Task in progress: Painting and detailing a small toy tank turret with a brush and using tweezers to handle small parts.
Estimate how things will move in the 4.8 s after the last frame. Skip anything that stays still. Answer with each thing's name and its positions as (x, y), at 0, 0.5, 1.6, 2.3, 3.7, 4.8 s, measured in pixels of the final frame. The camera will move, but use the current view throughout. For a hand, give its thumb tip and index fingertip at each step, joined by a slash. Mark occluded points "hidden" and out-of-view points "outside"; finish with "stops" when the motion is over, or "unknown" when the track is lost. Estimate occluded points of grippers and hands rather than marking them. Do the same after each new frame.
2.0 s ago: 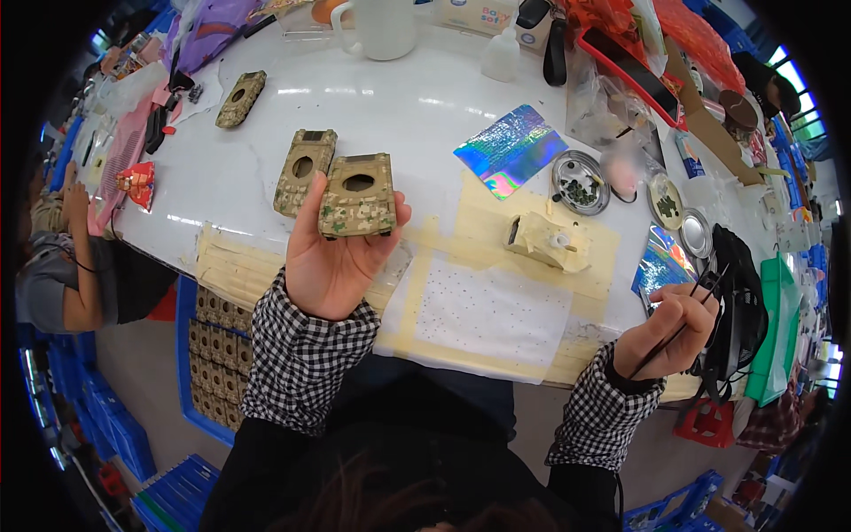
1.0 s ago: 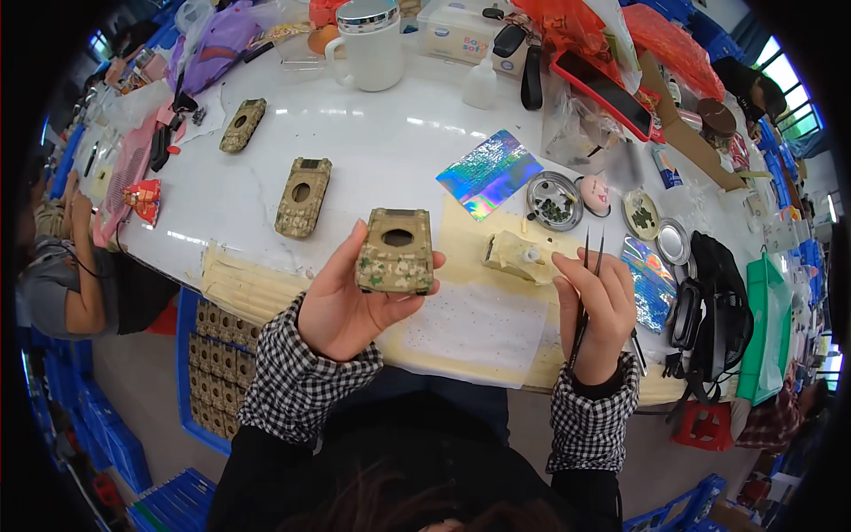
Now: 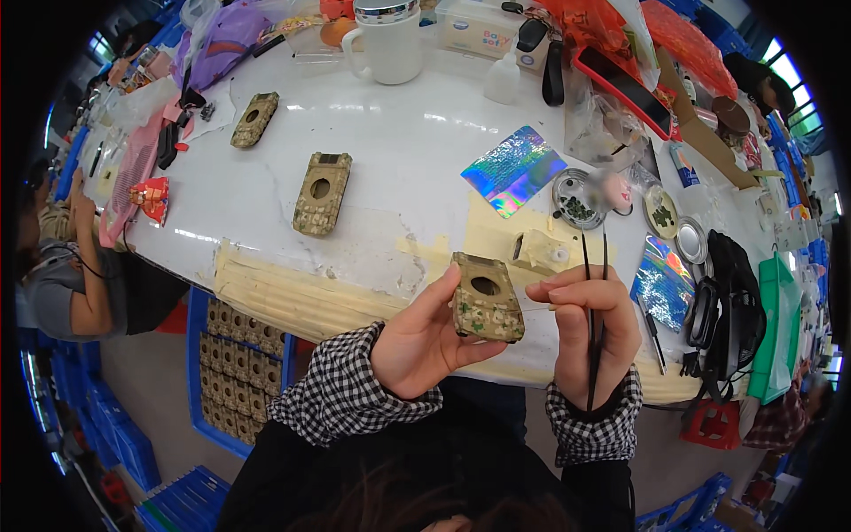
camouflage toy tank hull: (487, 298) (489, 299) hidden (438, 287) hidden (435, 285)
black tweezers: (594, 321) (587, 319) (582, 316) (596, 288) (566, 345) (565, 344)
small wooden applicator stick: (545, 286) (534, 306) (527, 305) (570, 252) (571, 259) (571, 259)
right hand: (549, 306)/(557, 291) (542, 302)/(549, 293) (543, 299)/(547, 294) (578, 257)/(590, 248) (531, 334)/(532, 328) (530, 333)/(533, 326)

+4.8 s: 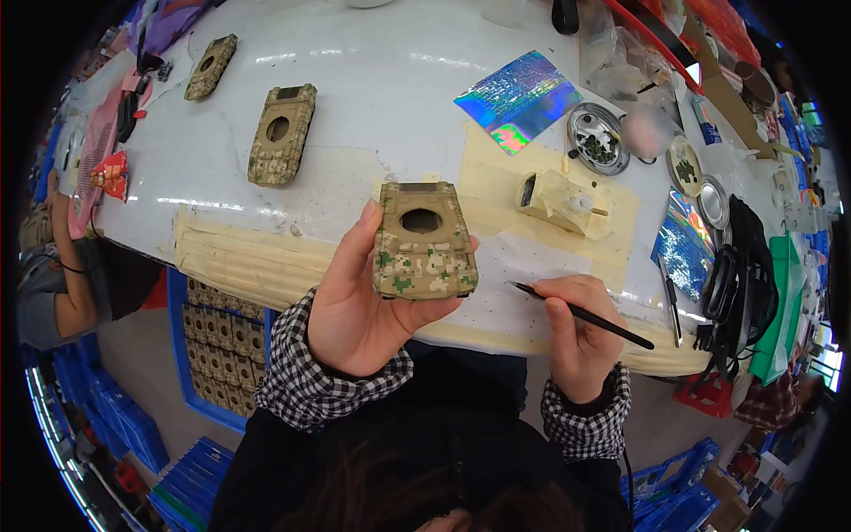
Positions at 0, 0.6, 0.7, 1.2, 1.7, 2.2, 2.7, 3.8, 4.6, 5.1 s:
camouflage toy tank hull: (423, 239) (426, 241) (427, 241) (430, 242) (478, 278) (479, 278) (477, 278) hidden (478, 277) (476, 275)
black tweezers: (582, 314) (582, 315) (582, 315) (607, 333) (596, 401) (589, 396) (584, 398) (576, 404) (595, 374) (593, 372)
right hand: (540, 298)/(545, 289) (540, 298)/(543, 292) (540, 298)/(544, 292) (575, 330)/(575, 303) (538, 420)/(538, 356) (522, 403)/(524, 351) (514, 400)/(519, 352) (509, 402)/(521, 349) (520, 373)/(527, 331) (518, 372)/(526, 329)

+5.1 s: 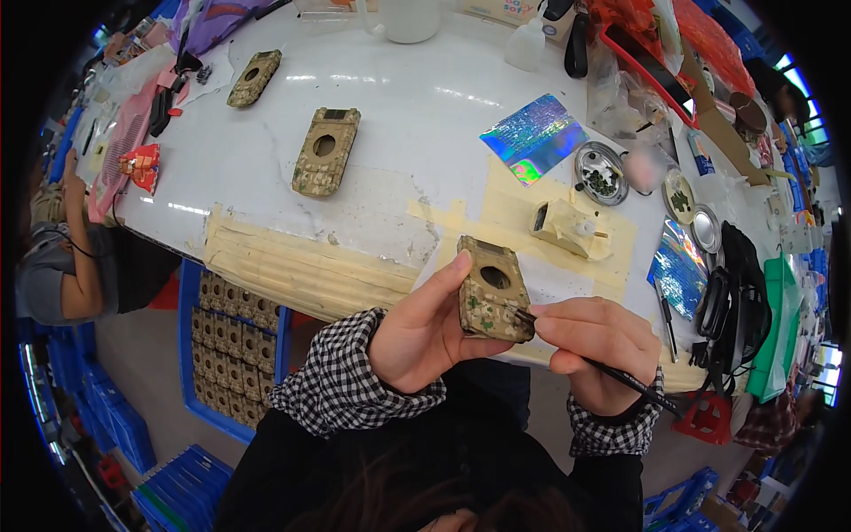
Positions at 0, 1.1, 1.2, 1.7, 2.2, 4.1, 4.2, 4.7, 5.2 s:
black tweezers: (597, 362) (596, 359) (596, 359) (598, 359) hidden (591, 355) (591, 355) (595, 355) (622, 342)

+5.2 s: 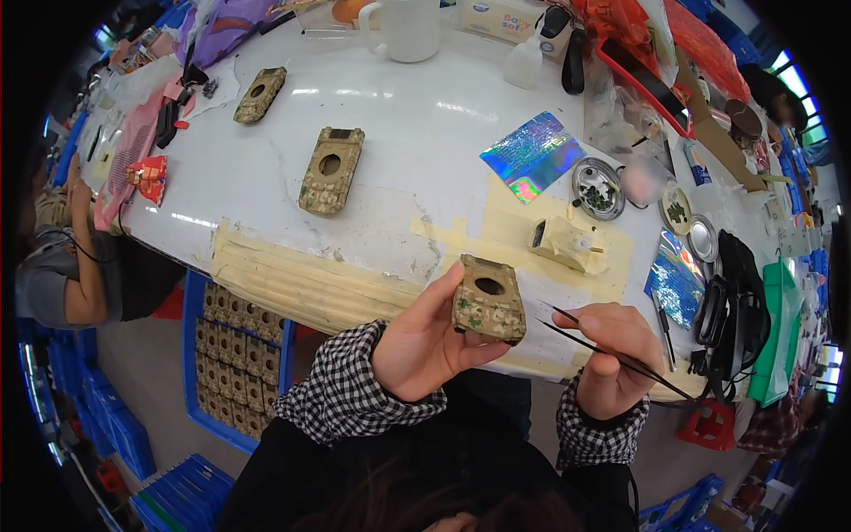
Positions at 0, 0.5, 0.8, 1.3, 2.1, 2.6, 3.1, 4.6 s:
camouflage toy tank hull: (488, 299) (497, 305) (499, 308) (494, 314) (492, 316) (493, 315) (495, 313) (500, 299)
black tweezers: (616, 352) (591, 366) (592, 374) (588, 381) (582, 391) (585, 381) hidden (633, 294)
left hand: (444, 262)/(505, 277) (459, 270)/(513, 283) (459, 273)/(513, 287) (457, 279)/(510, 291) (454, 279)/(508, 292) (453, 276)/(510, 290) (454, 277)/(513, 290) (454, 262)/(514, 274)
right hand: (590, 367)/(584, 320) (533, 365)/(540, 329) (534, 369)/(540, 335) unknown

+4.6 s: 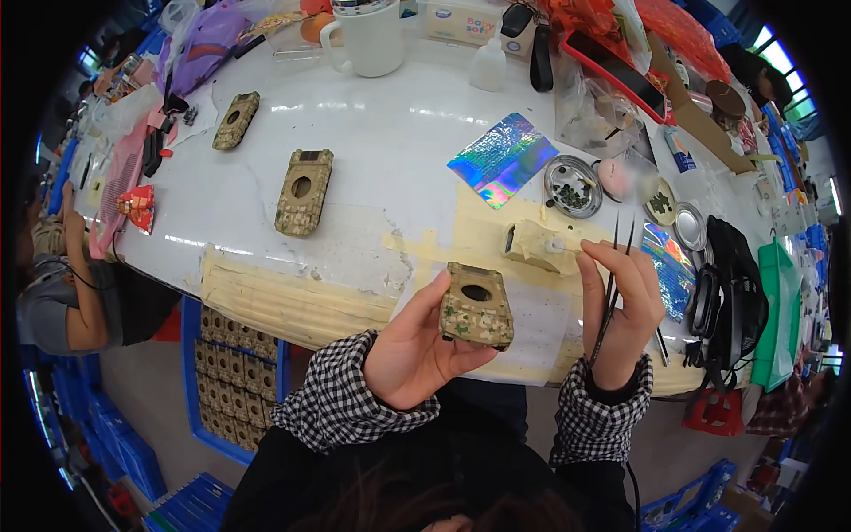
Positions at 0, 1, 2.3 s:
camouflage toy tank hull: (476, 306) hidden (456, 324)
black tweezers: (612, 293) (582, 338) (628, 336)
small wooden applicator stick: (573, 246) (531, 324) (557, 252)
right hand: (584, 261)/(595, 248) (547, 322)/(549, 310) (594, 332)/(606, 296)

